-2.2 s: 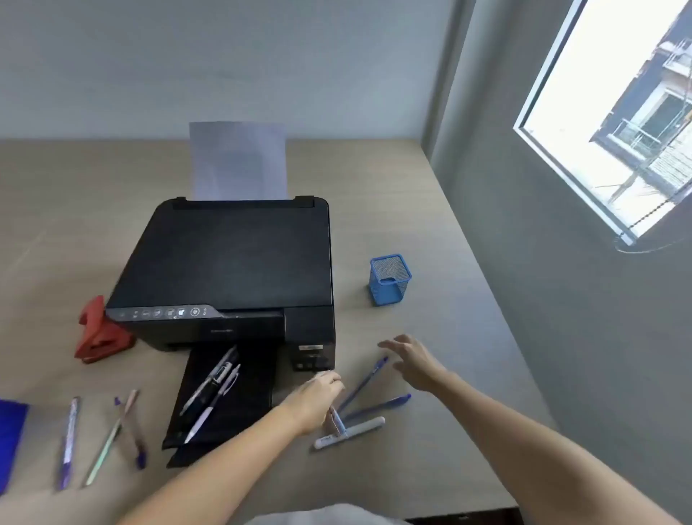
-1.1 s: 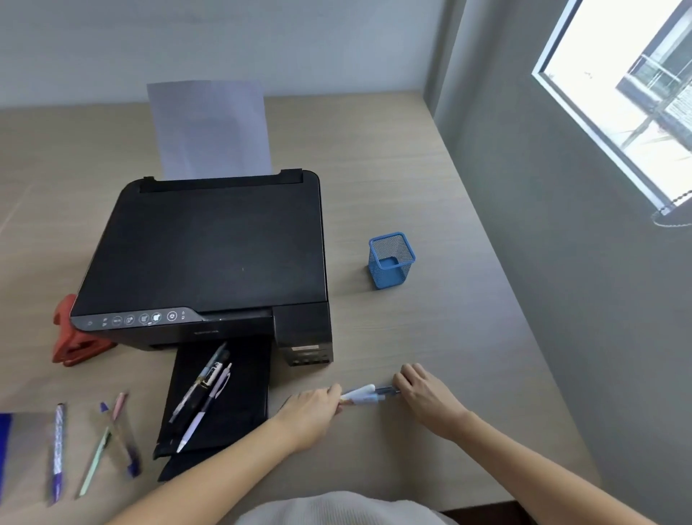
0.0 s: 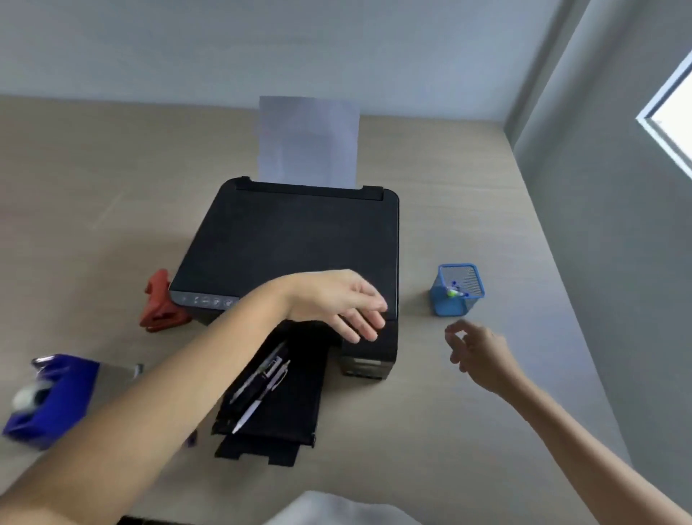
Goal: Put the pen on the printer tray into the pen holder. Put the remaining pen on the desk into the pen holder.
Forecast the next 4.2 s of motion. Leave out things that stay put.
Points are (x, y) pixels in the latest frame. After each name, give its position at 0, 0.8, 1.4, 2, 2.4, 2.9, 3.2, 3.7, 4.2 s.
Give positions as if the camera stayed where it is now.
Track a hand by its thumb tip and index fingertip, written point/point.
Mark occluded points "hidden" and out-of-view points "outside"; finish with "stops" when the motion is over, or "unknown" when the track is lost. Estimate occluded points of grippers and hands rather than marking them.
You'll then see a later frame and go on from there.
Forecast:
bunch of grey pen and black marker: (257, 375) (262, 360) (262, 384) (444, 263) (453, 276) stops
white pen: (261, 397) (258, 399) (285, 350) (490, 277) (472, 281) hidden hidden hidden hidden
bunch of pastel pen and blue-white pen: (150, 401) (150, 401) (150, 401) (150, 401) (150, 401) (150, 401) (150, 401) (151, 397) (122, 389)
left hand: (383, 302)/(387, 314) (231, 371)/(230, 361) (241, 396)/(225, 399) (432, 259)/(423, 273) (440, 271)/(437, 272) (371, 223)/(369, 235) (173, 288)/(166, 303) (151, 408)/(164, 402) (112, 407)/(107, 407)
right hand: (452, 335)/(447, 340) (257, 394)/(262, 394) (292, 369)/(286, 344) (503, 271)/(493, 274) (485, 273)/(478, 276) (425, 233)/(415, 236) (248, 255)/(242, 258) (184, 383)/(190, 392) (189, 398)/(192, 396)

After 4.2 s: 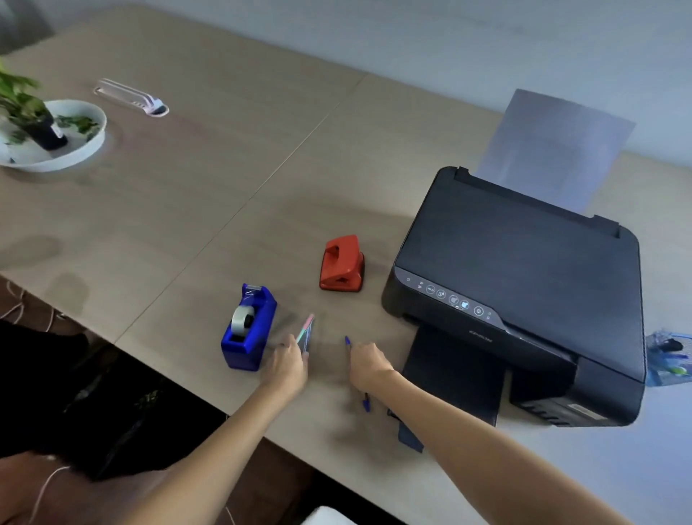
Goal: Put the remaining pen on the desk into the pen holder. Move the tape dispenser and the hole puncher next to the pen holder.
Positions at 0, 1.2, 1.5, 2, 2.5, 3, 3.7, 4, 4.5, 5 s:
bunch of pastel pen and blue-white pen: (303, 336) outside hidden hidden hidden hidden hidden hidden hidden hidden
brown pen with blue cap: (358, 373) outside outside hidden hidden hidden hidden hidden hidden hidden
blue mesh pen holder: (668, 359) (668, 359) (668, 359) (671, 361) (668, 327) stops
blue tape dispenser: (249, 328) (249, 328) (249, 328) (249, 328) (249, 328) (249, 328) (249, 328) (256, 328) (250, 320) (431, 228)
red hole punch: (342, 264) (342, 264) (342, 264) (342, 264) (342, 264) (342, 264) (342, 264) (339, 264) (333, 249) (522, 177)
left hand: (300, 351)/(291, 348) outside outside (672, 329)/outside (675, 287)/(678, 309) outside/(679, 283) (316, 280)/(299, 266) (262, 319)/(239, 297) (261, 316)/(245, 316) (463, 236)/(437, 219)
right hand: (365, 369)/(360, 366) outside outside outside outside/(688, 339) outside (412, 225)/(407, 214) (341, 255)/(353, 249) (338, 241)/(337, 246) (565, 186)/(561, 185)

